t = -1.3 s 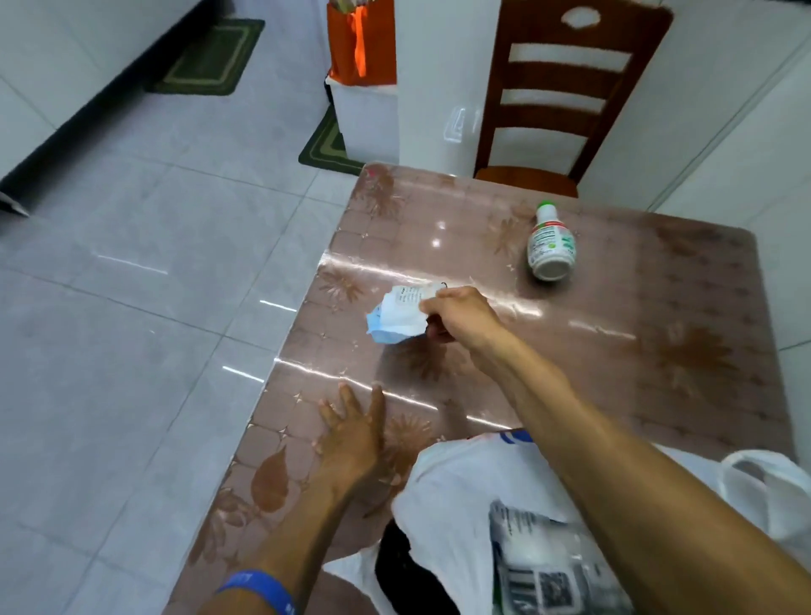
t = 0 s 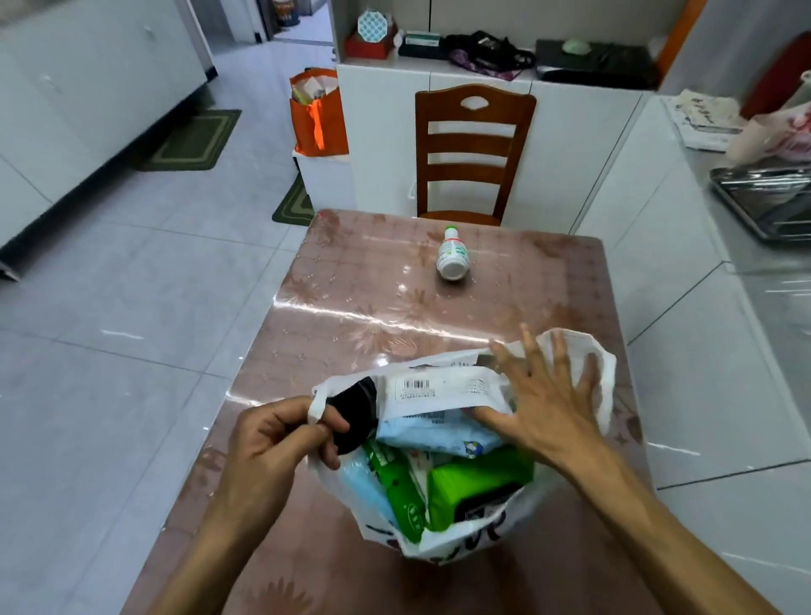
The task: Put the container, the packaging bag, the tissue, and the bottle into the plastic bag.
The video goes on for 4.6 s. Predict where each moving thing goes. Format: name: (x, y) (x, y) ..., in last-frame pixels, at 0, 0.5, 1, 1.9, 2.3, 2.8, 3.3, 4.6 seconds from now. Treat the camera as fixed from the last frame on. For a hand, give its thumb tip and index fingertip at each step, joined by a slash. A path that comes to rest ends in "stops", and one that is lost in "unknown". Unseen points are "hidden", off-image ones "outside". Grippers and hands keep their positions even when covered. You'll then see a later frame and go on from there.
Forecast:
blue and white tissue pack: (441, 408) (436, 367) (436, 367) (436, 367) (436, 367) (436, 367) (436, 367) (408, 315)
white bottle with green cap: (452, 256) (452, 256) (449, 245) (436, 446) (424, 468) (403, 452) (423, 456) (423, 456)
white plastic shopping bag: (454, 450) (453, 460) (453, 460) (466, 443) (453, 422) (441, 422) (440, 444) (432, 445)
left hand: (320, 415)/(342, 432) (366, 357)/(364, 329) (371, 387)/(372, 323) (400, 512)/(369, 526) (358, 506)/(362, 548) (361, 482)/(361, 525) (382, 401)/(385, 388) (352, 340)/(379, 347)
right hand: (466, 407)/(495, 332) (466, 276)/(455, 265) (429, 254)/(465, 243) (429, 539)/(431, 428) (470, 497)/(410, 434) (398, 487)/(404, 400) (519, 361)/(519, 356) (401, 325)/(416, 308)

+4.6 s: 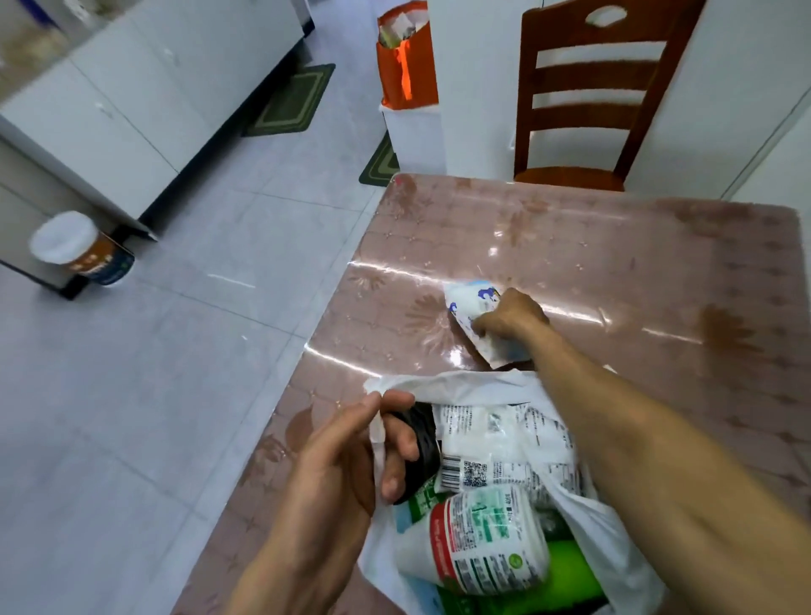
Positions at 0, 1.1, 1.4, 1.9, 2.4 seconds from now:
blue and white tissue pack: (484, 321) (526, 476) (544, 424) (579, 316) (597, 357)
white bottle with green cap: (479, 540) (479, 540) (473, 499) (504, 375) (527, 414)
white plastic shopping bag: (501, 501) (482, 579) (483, 548) (541, 411) (552, 434)
left hand: (383, 400)/(424, 407) (375, 421)/(376, 422) (367, 293)/(374, 310) (443, 219)/(442, 222) (460, 255)/(470, 258)
right hand: (476, 331)/(497, 308) (658, 521)/(686, 530) outside outside outside/(807, 318)

